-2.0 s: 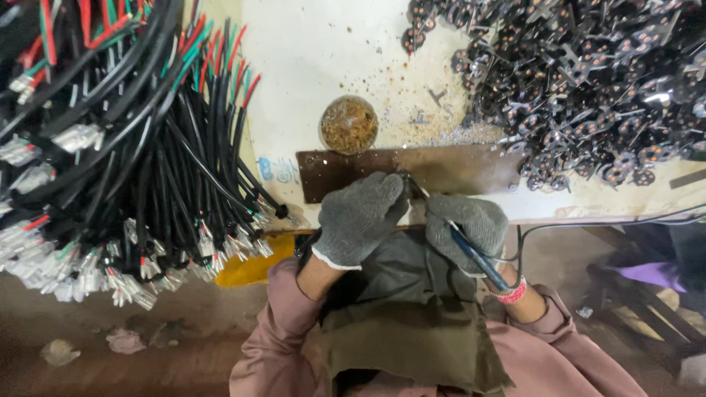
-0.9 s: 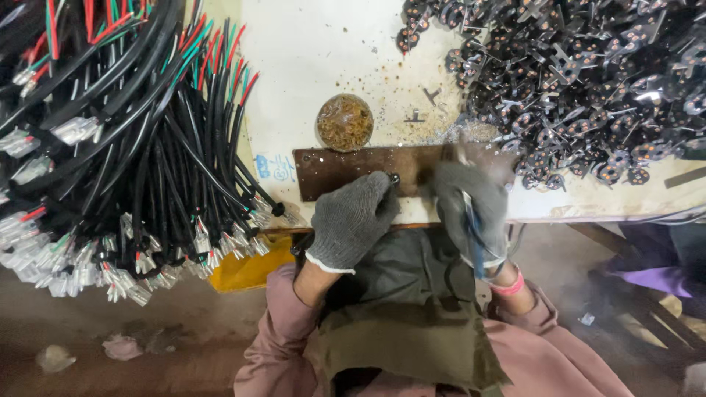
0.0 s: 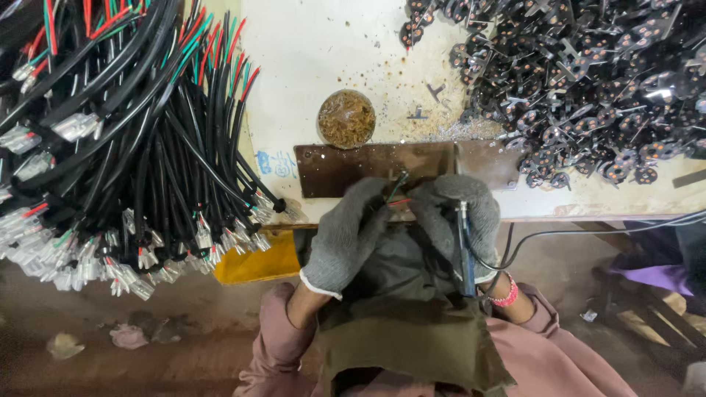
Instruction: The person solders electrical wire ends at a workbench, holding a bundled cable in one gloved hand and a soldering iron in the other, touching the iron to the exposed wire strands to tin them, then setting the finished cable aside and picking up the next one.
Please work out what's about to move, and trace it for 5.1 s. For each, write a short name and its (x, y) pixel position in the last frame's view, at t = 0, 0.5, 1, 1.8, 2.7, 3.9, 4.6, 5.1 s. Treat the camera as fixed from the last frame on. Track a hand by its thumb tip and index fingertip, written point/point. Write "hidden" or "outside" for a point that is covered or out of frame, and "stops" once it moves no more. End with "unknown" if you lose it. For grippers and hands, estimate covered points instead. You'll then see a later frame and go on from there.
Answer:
blue-handled soldering iron: (463, 229) (469, 219) (471, 229) (437, 218) (444, 212) (457, 236) (458, 241) (463, 230)
black cable with colored wires: (386, 203) (395, 203) (362, 183) (395, 198) (392, 183) stops
round black switch contact plate: (400, 178) (393, 180) (359, 165) (399, 181) stops
left hand: (389, 209)/(382, 183) (394, 210)/(393, 203) (366, 190)/(366, 185) (393, 214)/(392, 198) (393, 188)/(387, 175) (397, 190)/(392, 181) (399, 195)/(393, 183) (397, 186)/(393, 180)
right hand: (421, 208)/(433, 192) (412, 205)/(434, 191) (423, 204)/(441, 196) (413, 201)/(412, 180) (402, 195)/(413, 170) (427, 227)/(432, 210) (429, 229)/(434, 213) (439, 214)/(442, 201)

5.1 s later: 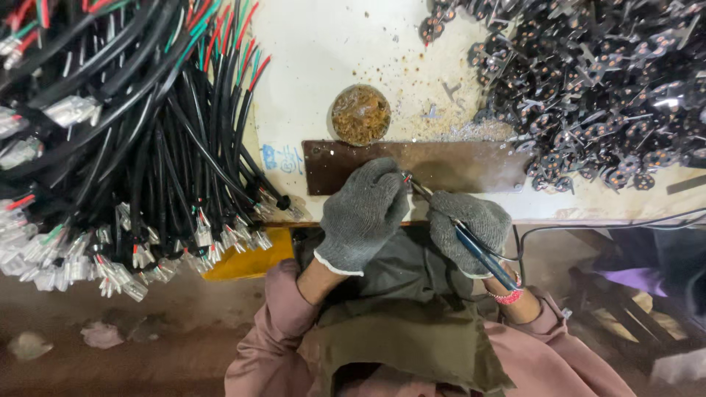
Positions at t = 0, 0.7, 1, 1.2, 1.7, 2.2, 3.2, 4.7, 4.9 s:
blue-handled soldering iron: (462, 230) (467, 238) (460, 235) (461, 235) (461, 239) (457, 234) (525, 222) (470, 213) (443, 214)
black cable with colored wires: (402, 182) (400, 181) (400, 182) (400, 182) (401, 182) (400, 180) (381, 176) (407, 181) (398, 191)
round black switch contact plate: (407, 176) (406, 177) (405, 177) (405, 177) (406, 177) (404, 175) (387, 172) (416, 181) (415, 181)
left hand: (401, 186)/(398, 179) (401, 189)/(399, 175) (398, 188)/(396, 177) (397, 188)/(397, 176) (401, 186)/(397, 174) (401, 185)/(396, 174) (382, 179)/(379, 178) (408, 191)/(402, 184) (389, 203)/(386, 179)
right hand: (439, 214)/(443, 202) (440, 218)/(445, 203) (431, 220)/(436, 205) (431, 219)/(436, 205) (436, 227)/(435, 210) (430, 221)/(436, 208) (493, 170)/(517, 161) (449, 189)/(465, 180) (421, 186)/(434, 176)

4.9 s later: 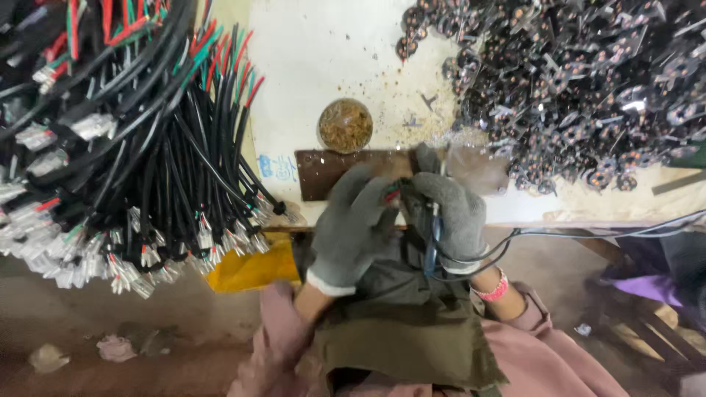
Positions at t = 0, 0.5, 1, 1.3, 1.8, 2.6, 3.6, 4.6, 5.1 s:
blue-handled soldering iron: (435, 218) (494, 201) (469, 204) (483, 233) (455, 229) (452, 240) (462, 234) (472, 244) (449, 244)
black cable with colored wires: (390, 197) (465, 46) hidden hidden hidden hidden hidden hidden hidden
black cable with colored wires: hidden hidden hidden (385, 235) (392, 216) (389, 223) (396, 219) (395, 187) (395, 188)
round black switch contact plate: (406, 187) (489, 8) hidden hidden hidden hidden hidden hidden hidden
round black switch contact plate: (426, 161) (426, 161) (426, 161) (426, 161) (426, 161) (426, 161) (426, 161) (401, 176) (400, 178)
left hand: (382, 209)/(377, 186) (472, 204)/(509, 146) (216, 189)/(180, 166) (374, 256)/(376, 227) (385, 227)/(384, 218) (377, 224)/(382, 222) (382, 222)/(383, 214) (392, 197)/(389, 189) (396, 193)/(390, 185)
right hand: (413, 193)/(424, 183) (461, 178)/(462, 181) (441, 180)/(455, 166) (424, 208)/(435, 194) (416, 215)/(436, 196) (403, 233)/(424, 205) (422, 207)/(450, 192) (434, 223)/(442, 205) (429, 235)/(430, 217)

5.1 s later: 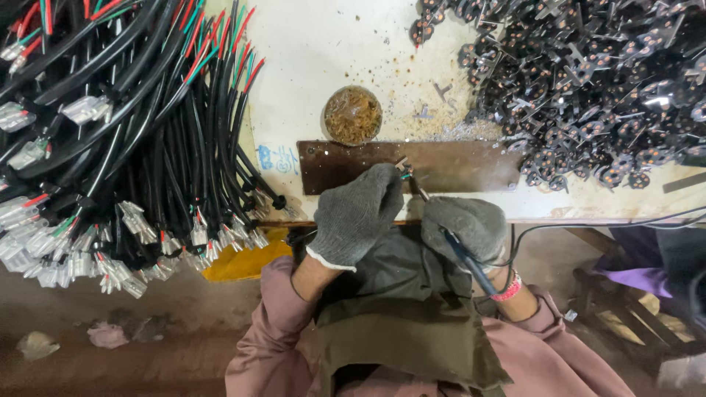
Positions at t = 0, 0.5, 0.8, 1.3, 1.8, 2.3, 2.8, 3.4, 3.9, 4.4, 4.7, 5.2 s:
blue-handled soldering iron: (452, 239) (456, 235) (454, 234) (455, 232) (456, 231) (480, 231) (453, 223) (451, 224) (449, 232) (456, 217) (457, 216) (467, 210)
black cable with colored wires: (399, 181) (398, 179) (398, 180) (397, 179) (399, 178) (388, 182) (385, 176) (387, 187) (387, 191) (392, 198) (399, 194) (304, 150)
round black switch contact plate: (405, 171) (404, 168) (404, 168) (403, 168) (404, 167) (393, 174) (389, 167) (388, 168) (393, 170) (388, 173) (396, 168) (297, 110)
left hand: (400, 187)/(394, 178) (403, 192)/(402, 173) (403, 189)/(400, 174) (403, 194)/(403, 176) (404, 185)/(403, 178) (391, 188)/(384, 182) (388, 177)/(377, 178) (390, 178)/(380, 177) (388, 213)/(391, 200) (392, 208)/(394, 201) (400, 204)/(403, 198) (322, 141)/(317, 140)
right hand: (431, 229)/(434, 212) (428, 224)/(436, 207) (430, 225)/(434, 205) (426, 221)/(432, 204) (431, 213)/(439, 203) (459, 210)/(455, 198) (415, 195)/(432, 186) (401, 208)/(413, 193) (406, 208)/(413, 200) (415, 200)/(438, 182) (419, 200)/(455, 185) (428, 190)/(447, 171)

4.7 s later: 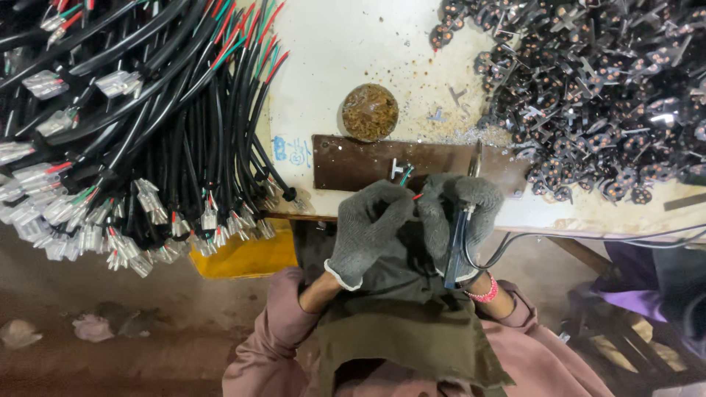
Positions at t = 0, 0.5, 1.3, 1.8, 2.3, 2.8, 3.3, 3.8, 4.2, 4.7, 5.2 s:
blue-handled soldering iron: (462, 221) (472, 216) (443, 223) (443, 217) (445, 222) (446, 215) (466, 247) (446, 251) (453, 245) stops
black cable with colored wires: (406, 196) (318, 144) (398, 210) (397, 198) (399, 187) stops
round black switch contact plate: (404, 171) (315, 105) (394, 180) (399, 182) (403, 180) stops
left hand: (405, 206)/(409, 201) (336, 137)/(332, 135) (391, 213)/(391, 203) (393, 212)/(390, 201) (392, 196)/(393, 182) (397, 191)/(396, 180) (400, 191)/(394, 183) (404, 190)/(395, 186) stops
right hand: (426, 203)/(463, 189) (434, 194)/(455, 176) (412, 203)/(427, 186) (409, 203)/(419, 184) (416, 200)/(425, 183) (406, 199)/(423, 175) (439, 226)/(444, 198) (422, 239)/(424, 221) (426, 235)/(432, 214) stops

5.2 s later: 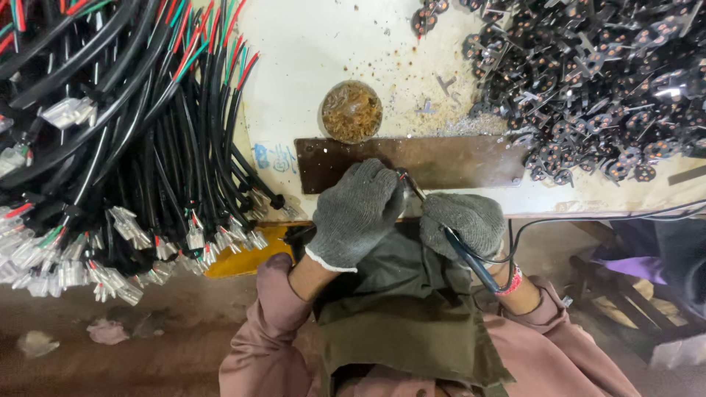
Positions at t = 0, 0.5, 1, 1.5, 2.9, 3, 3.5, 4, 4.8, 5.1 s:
blue-handled soldering iron: (452, 236) (452, 238) (505, 232) (522, 205) (440, 200) (458, 208) (502, 152) (484, 188) (458, 215) (464, 222)
black cable with colored wires: (395, 181) (394, 181) (391, 180) (372, 175) (407, 177) (388, 183) hidden hidden hidden hidden
round black switch contact plate: (400, 175) (398, 175) (395, 177) (377, 170) (414, 172) (416, 179) hidden hidden hidden hidden
left hand: (400, 183)/(392, 184) (396, 189)/(391, 183) (387, 187)/(381, 188) (369, 173)/(363, 185) (399, 193)/(398, 183) (379, 205)/(374, 185) (481, 249)/(489, 214) (199, 186)/(188, 166) (392, 224)/(390, 214) (375, 213)/(376, 204)
right hand: (421, 230)/(429, 209) (426, 228)/(428, 209) (472, 213)/(474, 207) (499, 159)/(510, 164) (424, 184)/(428, 165) (425, 180)/(450, 165) (459, 162)/(482, 148) (453, 163)/(469, 148) (441, 195)/(437, 186) (442, 217)/(454, 192)

